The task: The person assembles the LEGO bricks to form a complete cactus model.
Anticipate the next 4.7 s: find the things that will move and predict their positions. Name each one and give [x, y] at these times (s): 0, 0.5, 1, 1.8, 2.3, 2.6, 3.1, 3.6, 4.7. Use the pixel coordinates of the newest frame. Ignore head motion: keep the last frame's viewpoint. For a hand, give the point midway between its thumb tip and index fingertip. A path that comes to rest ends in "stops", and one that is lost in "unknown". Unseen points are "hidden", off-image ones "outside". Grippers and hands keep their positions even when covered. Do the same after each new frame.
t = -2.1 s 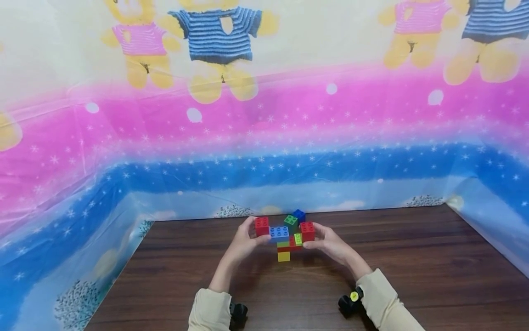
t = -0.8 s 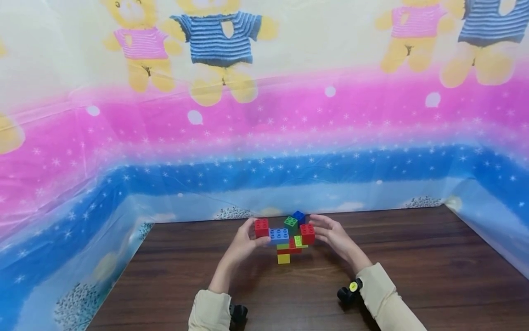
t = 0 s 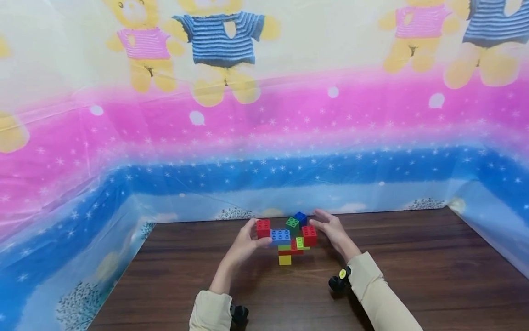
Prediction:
dark blue LEGO brick: [300, 218] [300, 218] [300, 218] [301, 217] [304, 218] [306, 218] [306, 216] [302, 209] [289, 220]
right hand: [305, 213] [298, 214] [296, 213] [298, 214] [300, 213] [303, 213] [304, 210] [302, 203] [285, 212]

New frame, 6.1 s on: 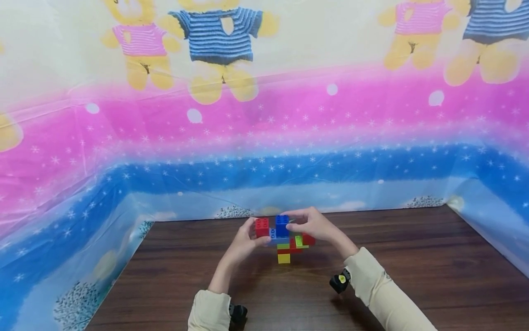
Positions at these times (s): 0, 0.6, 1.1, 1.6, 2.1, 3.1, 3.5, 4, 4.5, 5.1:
right hand: [278, 218] [277, 219] [277, 220] [278, 220] [277, 220] [278, 221] [277, 221] [277, 221] [278, 220] [294, 205]

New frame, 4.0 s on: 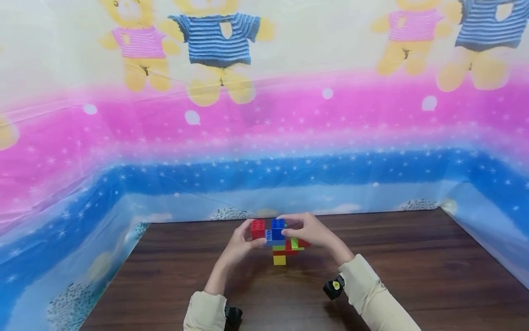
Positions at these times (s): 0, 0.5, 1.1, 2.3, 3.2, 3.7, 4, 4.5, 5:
right hand: [273, 222] [274, 221] [291, 207] [287, 217] [283, 221] [284, 220] [285, 220] [291, 218] [290, 213]

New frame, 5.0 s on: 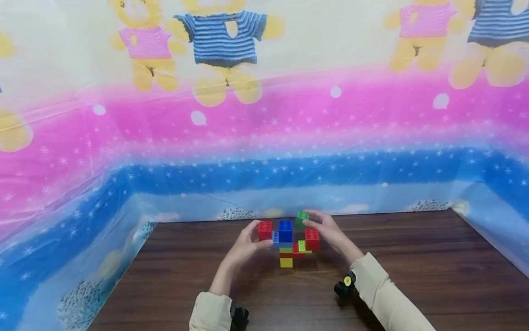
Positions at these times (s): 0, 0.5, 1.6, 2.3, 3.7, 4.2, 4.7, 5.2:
green LEGO brick: [302, 220] [299, 216] [290, 216] [287, 219] [287, 220] [286, 219] stops
right hand: [296, 213] [295, 208] [287, 207] [281, 211] [280, 213] [281, 215] [282, 215] [283, 211]

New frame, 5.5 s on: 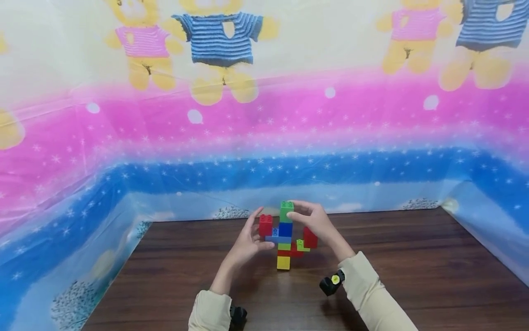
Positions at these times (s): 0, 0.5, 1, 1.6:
multicolored LEGO cactus model: [284, 243] [291, 238] [296, 241] [295, 237]
dark blue LEGO brick: [285, 229] [292, 221] [295, 224] [292, 220]
left hand: [264, 220] [271, 218] [275, 222] [275, 222]
right hand: [282, 205] [288, 195] [289, 198] [293, 197]

